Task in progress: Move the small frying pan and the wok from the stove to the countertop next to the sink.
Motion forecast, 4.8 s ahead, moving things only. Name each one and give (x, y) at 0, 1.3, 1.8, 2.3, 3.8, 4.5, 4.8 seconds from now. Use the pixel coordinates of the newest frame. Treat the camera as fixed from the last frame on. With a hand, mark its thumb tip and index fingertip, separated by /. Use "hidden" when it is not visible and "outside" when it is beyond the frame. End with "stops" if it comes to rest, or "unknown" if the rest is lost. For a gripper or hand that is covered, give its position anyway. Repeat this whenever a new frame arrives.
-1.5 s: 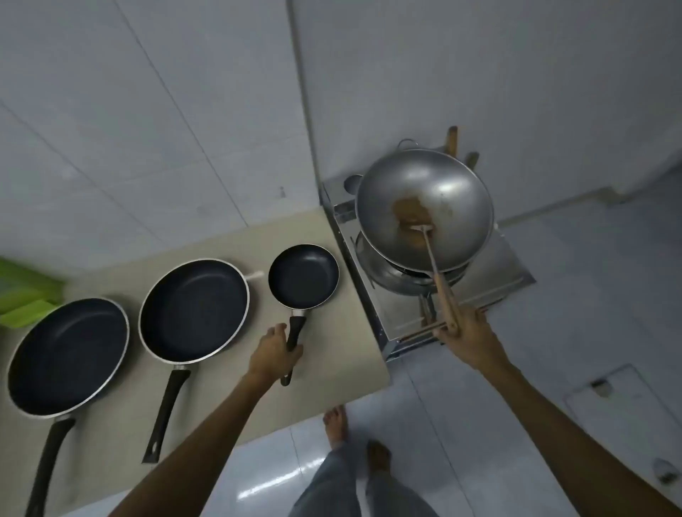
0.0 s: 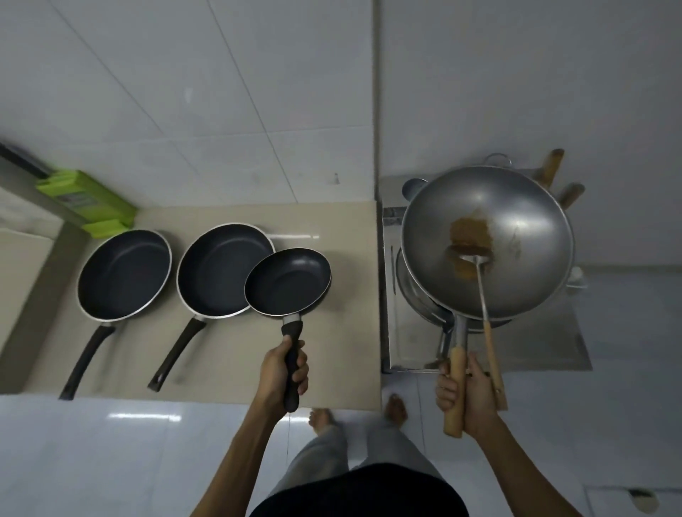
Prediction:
small black frying pan: (288, 282) (267, 274) (156, 337) outside outside outside outside
steel wok with wooden handle: (487, 243) (482, 241) (319, 298) (83, 380) outside outside outside
metal spatula with wooden handle: (486, 318) (464, 310) (324, 382) (99, 496) outside outside outside
left hand: (291, 337)/(304, 348) (277, 336)/(292, 342) (195, 402)/(215, 400) outside outside outside outside
right hand: (467, 353)/(442, 372) (454, 335)/(428, 349) unknown

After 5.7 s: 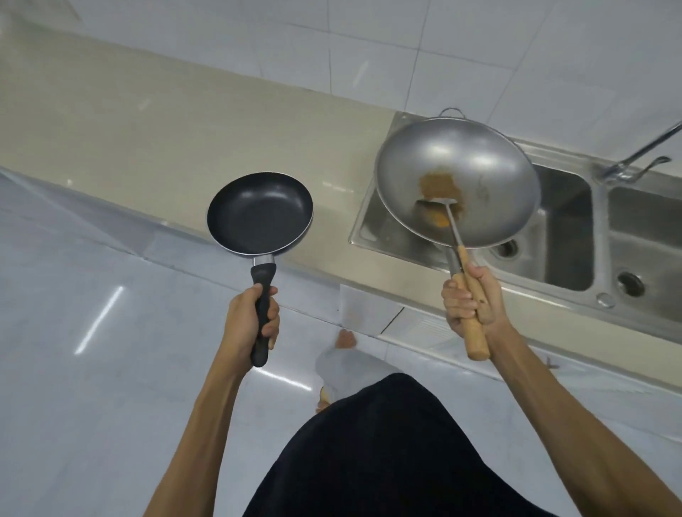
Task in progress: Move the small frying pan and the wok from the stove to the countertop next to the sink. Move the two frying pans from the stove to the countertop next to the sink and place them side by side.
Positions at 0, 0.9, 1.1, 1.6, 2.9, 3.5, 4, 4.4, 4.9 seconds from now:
small black frying pan: (260, 214) (299, 132) (306, 133) (314, 130) (323, 139) stops
steel wok with wooden handle: (457, 182) (441, 158) (441, 155) (444, 162) stops
metal spatula with wooden handle: (460, 245) (424, 195) (419, 195) (413, 205) stops
left hand: (260, 290)/(277, 295) (279, 166)/(287, 175) (285, 163)/(292, 172) (293, 169)/(291, 175) (362, 194)/(359, 180) (630, 336)/(627, 304) outside outside outside
right hand: (463, 270)/(454, 287) (419, 217)/(406, 225) (412, 217)/(396, 223) (391, 237)/(396, 246) (460, 270)/(479, 279) outside outside outside outside

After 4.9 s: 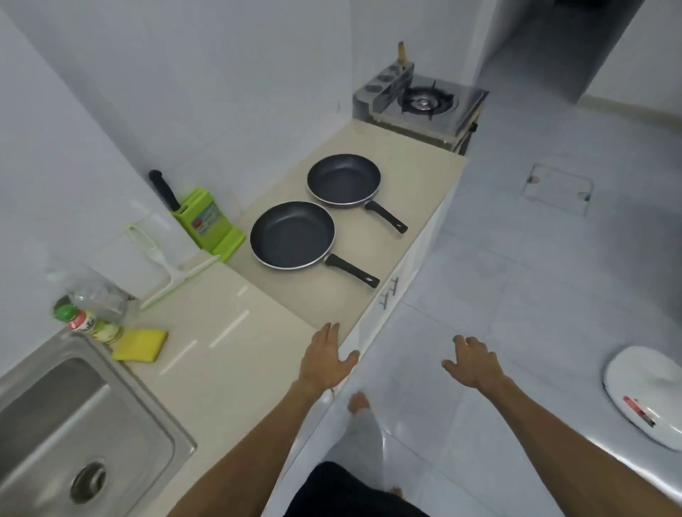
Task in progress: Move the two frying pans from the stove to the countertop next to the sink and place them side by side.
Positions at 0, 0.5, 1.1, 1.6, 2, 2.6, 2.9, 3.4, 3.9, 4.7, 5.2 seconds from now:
large black frying pan: (292, 236) (292, 236) (294, 232) (293, 227) (289, 216) (260, 220) (203, 292) outside outside hidden hidden
large black frying pan: (343, 180) (343, 180) (343, 180) (346, 176) (346, 169) (335, 156) (290, 189) (153, 345) outside hidden hidden
left hand: (358, 351)/(334, 323) (352, 274)/(329, 269) (357, 251)/(352, 265) (342, 239)/(351, 250) (332, 229)/(346, 228) (327, 235)/(342, 236) (299, 314)/(317, 311) outside outside unknown
right hand: (443, 360)/(459, 341) (419, 253)/(427, 242) (394, 215)/(402, 209) (376, 197)/(377, 212) (380, 185)/(378, 194) (384, 172)/(387, 180) (357, 214)/(364, 223) (255, 369)/(271, 385) outside unknown

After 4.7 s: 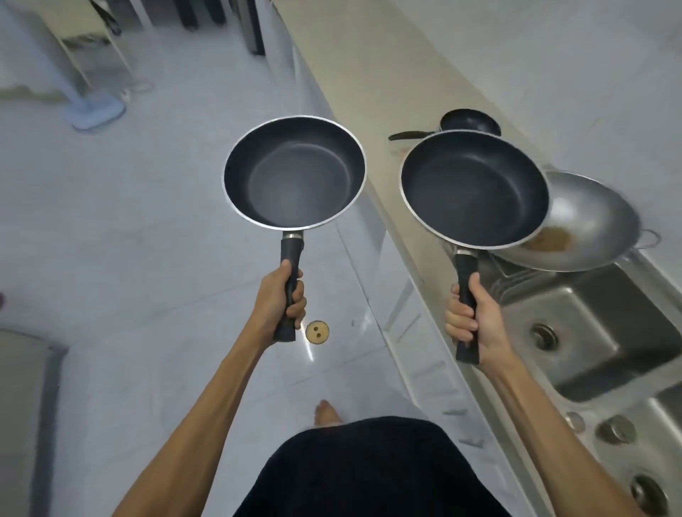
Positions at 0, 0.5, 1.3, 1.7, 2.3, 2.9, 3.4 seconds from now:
large black frying pan: (294, 173) (267, 79) outside outside (378, 9) (390, 11) (391, 19)
large black frying pan: (475, 190) (387, 97) (353, 38) (388, 46) (413, 51) (421, 48) (419, 49)
left hand: (289, 264)/(301, 281) (262, 144)/(270, 157) (253, 37)/(251, 46) (304, 26)/(301, 32) (346, 30)/(341, 34) (357, 31)/(352, 36) (354, 39)/(348, 48)
right hand: (470, 276)/(456, 295) (384, 154)/(371, 165) (327, 69)/(313, 70) (355, 69)/(342, 71) (380, 70)/(366, 69) (388, 66)/(375, 66) (383, 67)/(371, 71)

